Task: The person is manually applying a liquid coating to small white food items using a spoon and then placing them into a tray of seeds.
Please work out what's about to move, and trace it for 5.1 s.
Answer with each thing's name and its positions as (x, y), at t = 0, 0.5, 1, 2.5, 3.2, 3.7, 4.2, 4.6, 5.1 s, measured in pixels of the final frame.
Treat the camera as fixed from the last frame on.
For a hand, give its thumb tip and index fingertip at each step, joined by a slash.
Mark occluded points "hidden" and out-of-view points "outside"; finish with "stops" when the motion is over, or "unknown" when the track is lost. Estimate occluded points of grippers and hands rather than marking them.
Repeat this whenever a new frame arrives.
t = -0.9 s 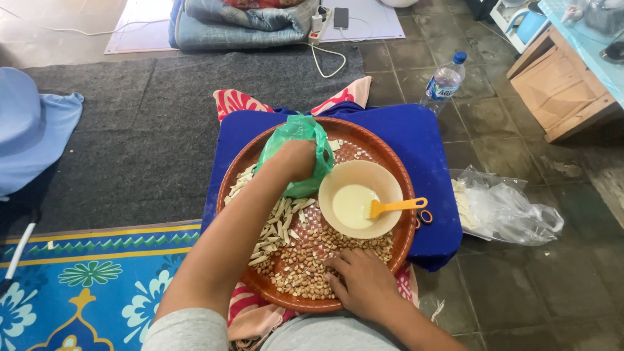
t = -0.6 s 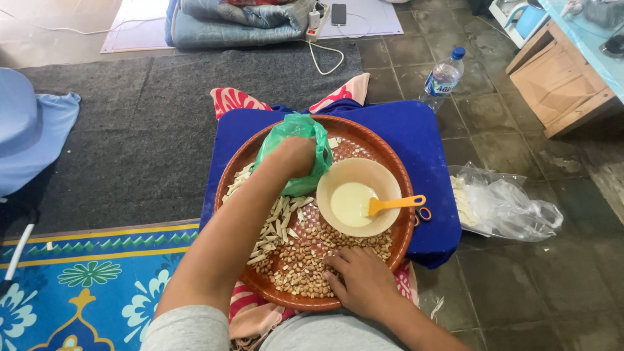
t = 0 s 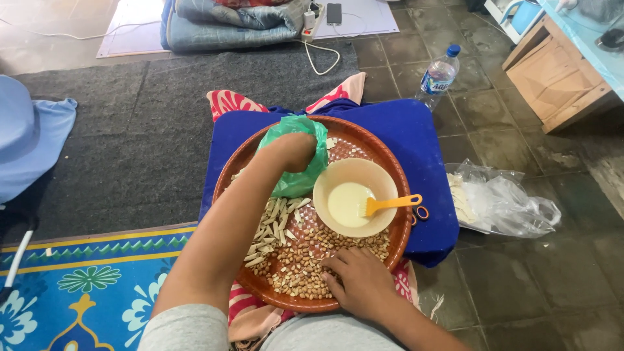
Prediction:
left hand: (294, 158)/(298, 164) (296, 152)/(298, 157) (297, 154)/(299, 144) (297, 158)/(294, 137) (300, 143)/(298, 141) (305, 150)/(300, 152) (298, 153)/(302, 147) (303, 147)/(303, 151) (296, 149)/(303, 150)

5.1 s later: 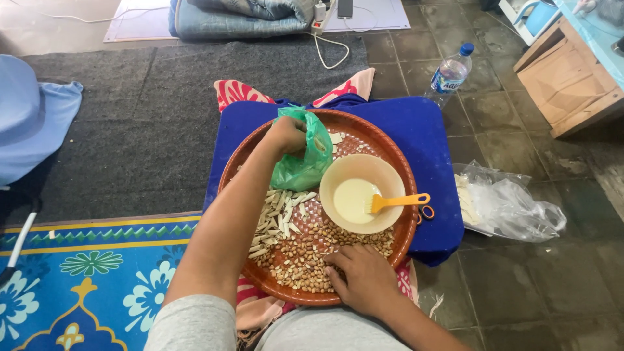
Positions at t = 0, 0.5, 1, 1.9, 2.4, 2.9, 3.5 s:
green plastic bag: (302, 153) (302, 152) (300, 153) (298, 154) (292, 146) (294, 150) (288, 150)
flat white food piece: hidden hidden hidden hidden (271, 126) (277, 138) (258, 225)
left hand: (304, 142)/(311, 144) (323, 148)/(317, 148) (299, 132)/(302, 131) (263, 147)/(277, 140) (269, 125)/(269, 124) (278, 139)/(281, 138) (261, 235)/(257, 223)
right hand: (328, 270)/(326, 260) (327, 270)/(327, 261) (327, 269)/(327, 260) (326, 270)/(326, 260) (321, 241)/(321, 233) (292, 142)/(291, 140) (323, 256)/(307, 243)

